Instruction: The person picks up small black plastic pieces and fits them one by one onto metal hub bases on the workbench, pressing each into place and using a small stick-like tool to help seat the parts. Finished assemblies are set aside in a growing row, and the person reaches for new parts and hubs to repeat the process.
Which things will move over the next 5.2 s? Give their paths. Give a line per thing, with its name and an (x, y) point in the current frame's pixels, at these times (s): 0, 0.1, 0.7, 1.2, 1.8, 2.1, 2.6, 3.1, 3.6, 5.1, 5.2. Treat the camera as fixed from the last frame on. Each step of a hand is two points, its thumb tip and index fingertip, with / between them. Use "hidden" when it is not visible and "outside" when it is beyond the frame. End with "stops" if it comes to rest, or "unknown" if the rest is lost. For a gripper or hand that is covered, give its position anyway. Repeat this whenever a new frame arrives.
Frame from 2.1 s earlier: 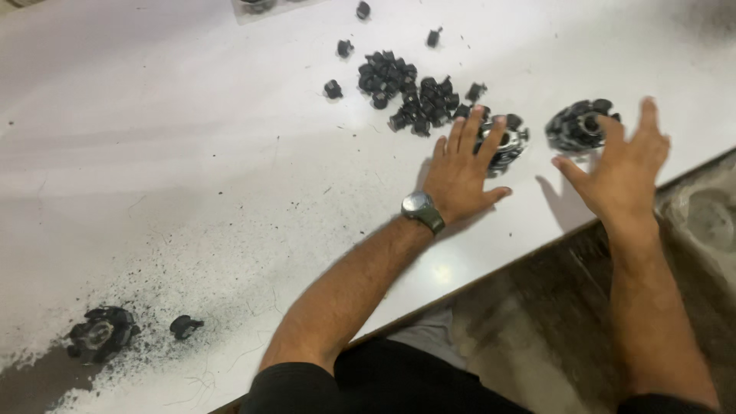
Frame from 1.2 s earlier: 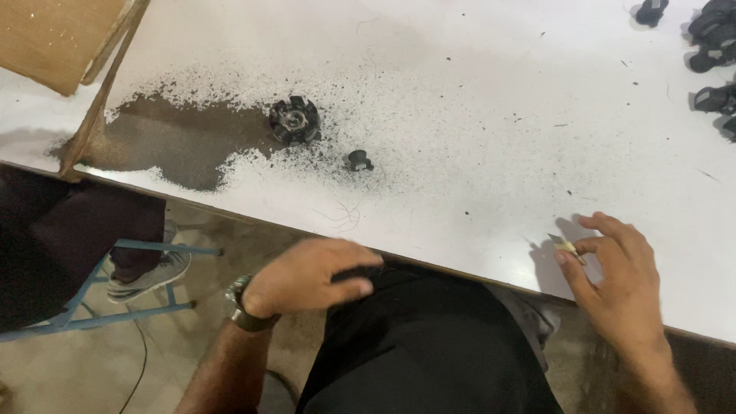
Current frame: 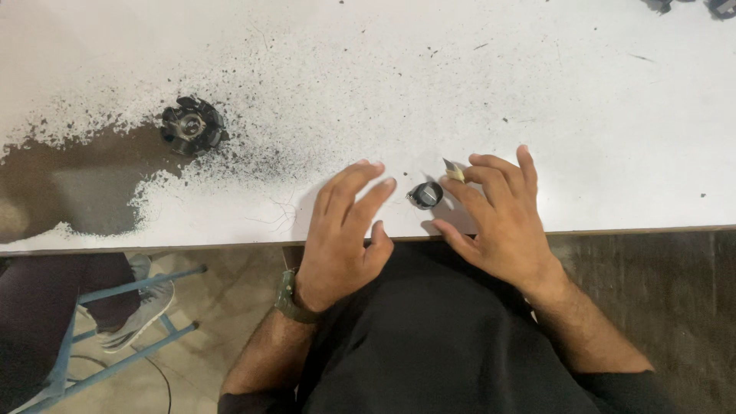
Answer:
small black plastic piece: (425, 195) (427, 194) (433, 192) (438, 196) (438, 198) (439, 198) (439, 199) (437, 199) (441, 200) (435, 205) (434, 206)
small blade tool with cream handle: (454, 171) (442, 170) (446, 172) (458, 177) (462, 220) (455, 226) (455, 228) (459, 237) (458, 236) (449, 183) (451, 184)
left hand: (382, 224)/(394, 180) (395, 231)/(415, 195) (418, 207)/(421, 193) (419, 220)/(409, 218) (429, 216)/(424, 199) (427, 215)/(426, 205) (431, 218)/(430, 213) (426, 216)/(424, 210) (425, 215)/(428, 207) (422, 206)/(418, 197) (415, 209)/(411, 201)
right hand: (440, 222)/(445, 183) (433, 215)/(435, 179) (436, 213)/(439, 182) (438, 215)/(450, 183) (460, 225)/(471, 212) (447, 223)/(452, 213) (446, 225)/(450, 215) (447, 229)/(450, 224) (448, 220)/(446, 220) (437, 222)/(443, 197) (438, 222)/(445, 198)

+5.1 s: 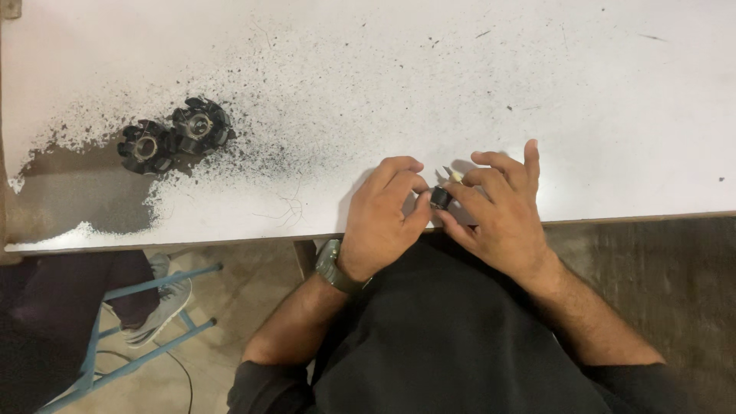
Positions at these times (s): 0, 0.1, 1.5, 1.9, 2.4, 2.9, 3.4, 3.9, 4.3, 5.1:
small blade tool with cream handle: (453, 175) (456, 176) (459, 220) (461, 221) (480, 177) (501, 132) (451, 173) (510, 154) (518, 161) (464, 195)
round black and metal hub: (201, 125) (201, 125) (201, 125) (201, 125) (201, 125) (201, 125) (201, 125) (340, 60) (403, 171) (425, 205)
left hand: (426, 199)/(422, 190) (419, 202)/(415, 193) (428, 213)/(420, 210) (430, 213)/(420, 211) (434, 220)/(433, 206) (245, 169)/(241, 158) (257, 185)/(230, 156) (368, 80)/(306, 24) (428, 205)/(405, 112) (410, 194)/(398, 177)
right hand: (442, 214)/(448, 189) (444, 215)/(450, 190) (453, 218)/(455, 211) (454, 219)/(456, 212) (467, 208)/(465, 204) (501, 139)/(506, 126) (457, 183)/(460, 161) (516, 164)/(527, 143) (521, 169)/(535, 150) (458, 200)/(466, 186)

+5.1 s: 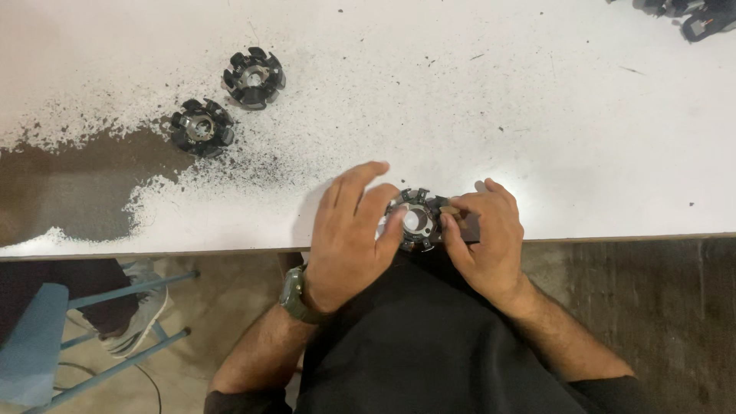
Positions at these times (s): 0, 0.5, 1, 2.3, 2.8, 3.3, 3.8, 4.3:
small blade tool with cream handle: (454, 212) (458, 223) (457, 235) (452, 232) (451, 229) (459, 220) (446, 229) (447, 230)
left hand: (403, 210)/(393, 193) (420, 227)/(418, 215) (422, 230)/(421, 218) (421, 224)/(418, 215) (419, 220)/(412, 213) (405, 216)/(406, 205) (411, 211)/(410, 198) (412, 221)/(408, 214)
right hand: (448, 215)/(457, 203) (447, 224)/(451, 214) (446, 232)/(451, 224) (445, 232)/(447, 222) (447, 229)/(448, 219) (449, 219)/(455, 210) (437, 228)/(442, 221) (438, 228)/(441, 221)

